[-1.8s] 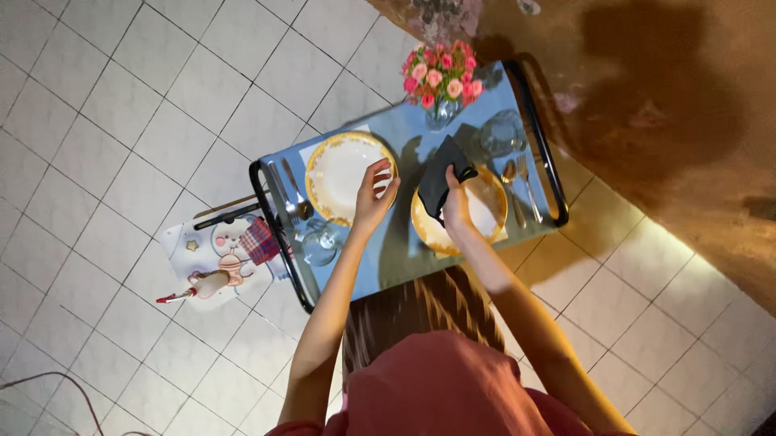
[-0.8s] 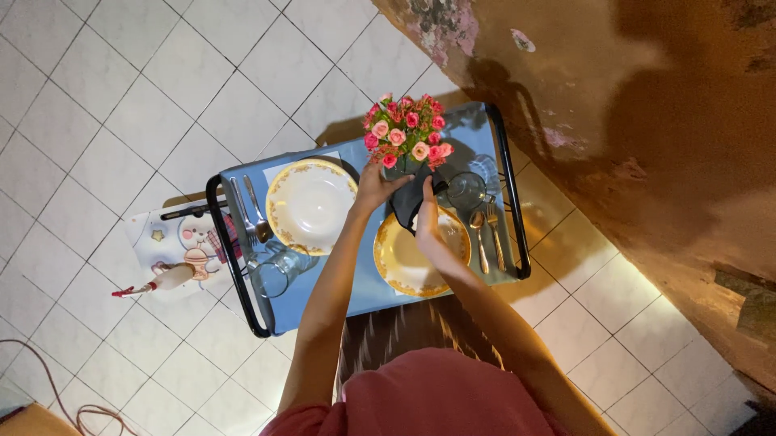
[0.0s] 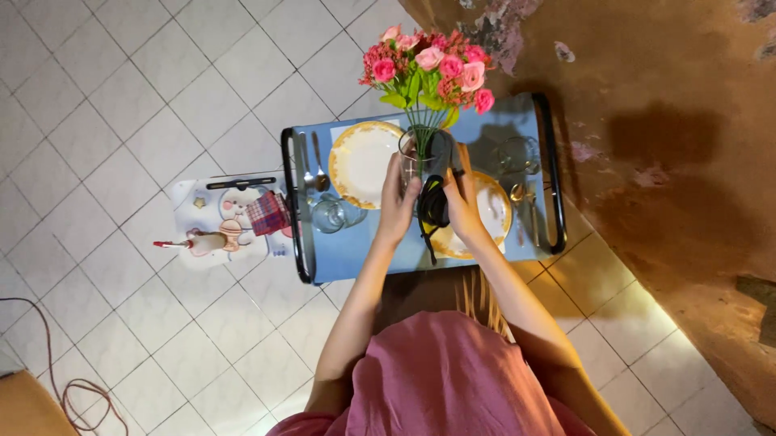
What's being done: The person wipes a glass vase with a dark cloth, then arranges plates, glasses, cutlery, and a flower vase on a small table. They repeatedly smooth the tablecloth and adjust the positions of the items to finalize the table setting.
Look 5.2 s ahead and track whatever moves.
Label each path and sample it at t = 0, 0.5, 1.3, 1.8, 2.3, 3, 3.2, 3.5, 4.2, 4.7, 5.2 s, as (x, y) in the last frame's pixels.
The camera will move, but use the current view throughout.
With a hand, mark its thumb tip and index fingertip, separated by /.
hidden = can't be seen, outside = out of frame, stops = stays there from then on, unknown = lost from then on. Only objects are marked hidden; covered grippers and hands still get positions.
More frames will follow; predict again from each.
glass vase with pink flowers: (420, 151) (352, 198) (330, 216) (344, 217) (356, 210) (341, 205) (342, 207) (346, 202) (330, 218) (347, 205) (359, 204)
dark gray and yellow cloth: (436, 191) (373, 228) (359, 239) (369, 237) (384, 238) (391, 242) (393, 233) (391, 227) (357, 222) (388, 218) (395, 204)
left hand: (417, 174)/(410, 138) (347, 209)/(340, 173) (318, 234)/(322, 188) (342, 234)/(346, 191) (339, 230)/(349, 179) (330, 246)/(319, 182) (328, 247)/(324, 189) (326, 246)/(322, 190) (331, 252)/(329, 199) (315, 248)/(310, 187) (333, 239)/(335, 186)
right hand: (446, 167)/(450, 139) (375, 234)/(395, 200) (354, 244)/(377, 207) (366, 234)/(396, 183) (386, 244)/(405, 204) (390, 219)/(379, 218) (399, 216)/(386, 218) (397, 224)/(392, 210) (346, 220)/(356, 175) (384, 232)/(378, 212) (395, 202)/(395, 182)

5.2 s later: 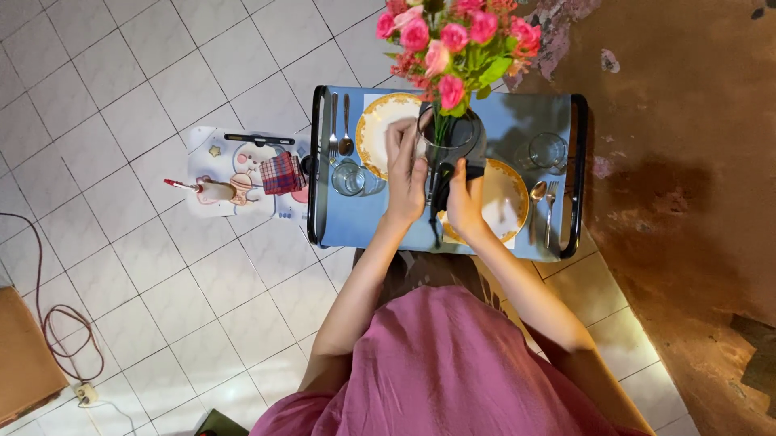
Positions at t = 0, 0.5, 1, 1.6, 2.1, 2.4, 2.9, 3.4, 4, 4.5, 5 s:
glass vase with pink flowers: (444, 136) (438, 133) (436, 132) (452, 139) (435, 143) (415, 132) (430, 143) (442, 137) (424, 142) stops
dark gray and yellow cloth: (458, 157) (447, 174) (456, 166) (460, 180) (456, 148) (435, 188) (455, 148) (444, 196) (440, 172) (449, 159) (443, 194)
left hand: (419, 160)/(426, 111) (416, 158)/(424, 105) (409, 158)/(422, 98) (437, 161)/(422, 123) (403, 152)/(427, 124) (381, 137)/(397, 108) (396, 148)/(424, 124) (400, 127)/(436, 116) (422, 145)/(418, 102) (424, 158)/(407, 104) (425, 158)/(407, 111)
right hand: (461, 153)/(461, 136) (445, 174)/(438, 156) (450, 160)/(440, 143) (440, 180)/(483, 136) (455, 150)/(443, 124) (430, 189)/(449, 143) (447, 154)/(442, 131) (433, 195)/(469, 151) (444, 168)/(443, 134) (447, 156)/(433, 141) (456, 146)/(431, 150)

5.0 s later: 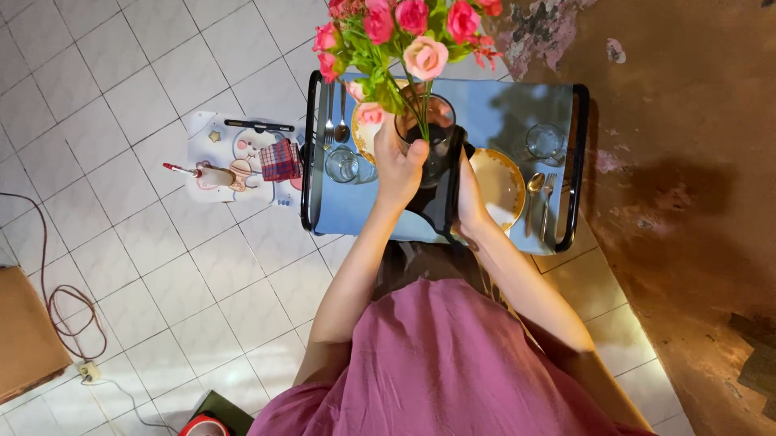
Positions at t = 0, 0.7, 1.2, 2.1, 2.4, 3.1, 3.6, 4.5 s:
glass vase with pink flowers: (426, 128) (428, 133) (420, 146) (414, 137) (383, 133) (394, 140) (378, 142) (419, 119)
dark gray and yellow cloth: (440, 182) (441, 185) (443, 150) (437, 185) (408, 187) (414, 164) (399, 154) (443, 127)
left hand: (422, 143)/(406, 95) (439, 145)/(418, 110) (422, 162)/(398, 124) (418, 158)/(391, 114) (371, 158)/(355, 118) (391, 151)/(361, 107) (385, 164)/(371, 125) (431, 151)/(413, 118)
right hand: (456, 132)/(429, 136) (452, 158)/(437, 160) (437, 148)/(429, 133) (438, 161)/(439, 156) (405, 165)/(404, 152) (405, 165)/(411, 143) (397, 152)/(394, 115) (435, 122)/(425, 121)

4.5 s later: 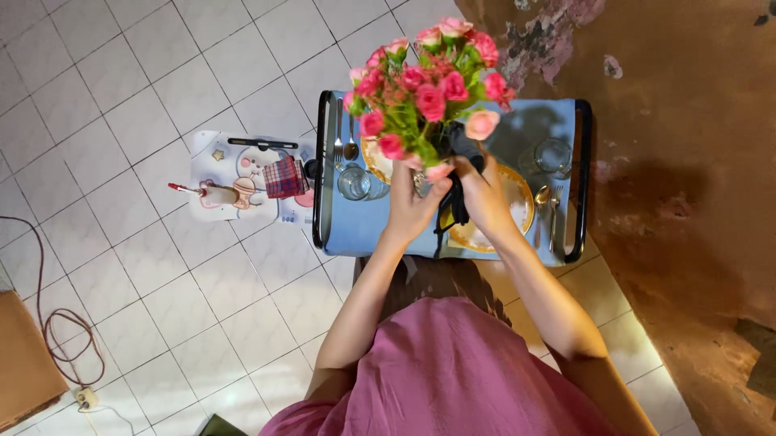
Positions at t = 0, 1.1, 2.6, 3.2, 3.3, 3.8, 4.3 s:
glass vase with pink flowers: (436, 151) (445, 136) (432, 134) (432, 138) (430, 138) (425, 133) (438, 128)
dark gray and yellow cloth: (461, 160) (455, 194) (457, 150) (461, 149) (456, 147) (442, 178) (460, 142)
left hand: (448, 182)/(430, 150) (429, 132)/(417, 102) (417, 142)/(403, 101) (426, 154)/(408, 108) (423, 151)/(406, 108) (405, 139)/(387, 96) (422, 142)/(408, 103)
right hand: (453, 155)/(442, 153) (456, 158)/(463, 156) (437, 148)/(440, 118) (456, 149)/(452, 105) (449, 154)/(453, 103) (438, 175)/(455, 134) (450, 142)/(456, 98)

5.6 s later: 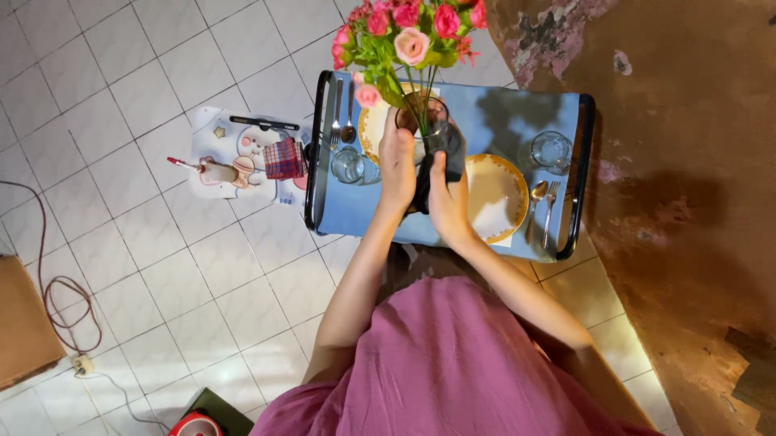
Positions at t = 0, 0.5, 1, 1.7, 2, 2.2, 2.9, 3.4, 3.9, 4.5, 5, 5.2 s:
glass vase with pink flowers: (424, 126) (421, 122) (417, 117) (416, 115) (426, 110) (429, 109) (426, 114) (435, 112) (410, 128) (420, 136) (471, 149) (492, 144)
dark gray and yellow cloth: (441, 157) (438, 146) (436, 170) (449, 176) (440, 168) (445, 143) (438, 166) (455, 126) (440, 175) (446, 183) (494, 168) (517, 166)
left hand: (401, 131)/(404, 97) (401, 128)/(392, 88) (390, 111)/(384, 77) (388, 111)/(372, 74) (403, 112)/(393, 68) (409, 116)/(392, 89) (403, 113)/(397, 74) (411, 127)/(407, 93) (377, 130)/(376, 94) (409, 136)/(388, 93) (469, 158)/(462, 145) (494, 155)/(494, 123)
right hand: (440, 141)/(445, 120) (426, 144)/(448, 99) (418, 170)/(428, 140) (438, 158)/(446, 148) (440, 152)/(440, 135) (436, 137)/(433, 117) (432, 157)/(435, 133) (437, 113)/(448, 101) (438, 143)/(443, 147) (426, 174)/(438, 149) (465, 177)/(491, 133) (487, 171)/(516, 128)

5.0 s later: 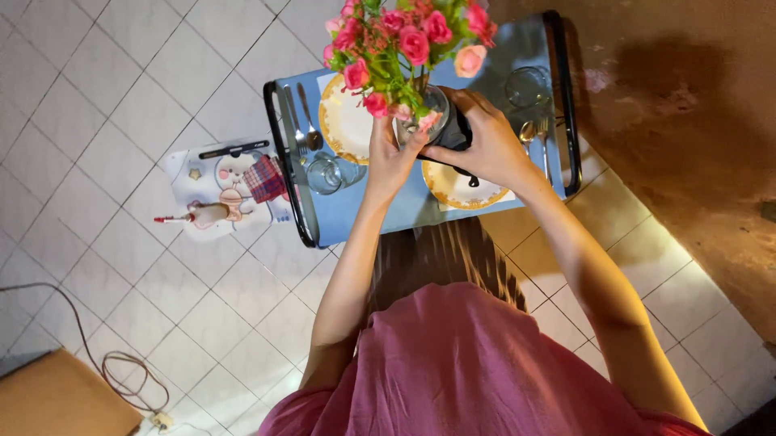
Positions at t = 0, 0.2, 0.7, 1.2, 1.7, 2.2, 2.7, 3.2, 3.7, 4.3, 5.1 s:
glass vase with pink flowers: (424, 111) (439, 102) (469, 53) (448, 66) (458, 80) (458, 84) (459, 82) (467, 53) stops
dark gray and yellow cloth: (452, 128) (474, 119) (511, 43) (499, 13) outside outside (521, 19) (594, 16) (445, 128) (261, 228) (109, 264)
left hand: (420, 129)/(410, 114) (444, 120)/(435, 78) (478, 48)/(466, 42) (473, 56)/(457, 43) (462, 60)/(457, 40) (463, 55)/(458, 33) (478, 64)/(449, 42) (462, 101)/(439, 85) (420, 131)/(409, 118) (237, 236)/(234, 235) (144, 280)/(120, 280)
right hand: (424, 149)/(437, 89) (444, 137)/(460, 77) (484, 63)/(500, 0) (493, 36)/(521, 21) (487, 31)/(508, 18) (482, 22)/(508, 16) (515, 40)/(516, 12) (572, 31)/outside (441, 99)/(440, 86) (280, 223)/(275, 168) (131, 253)/(116, 245)

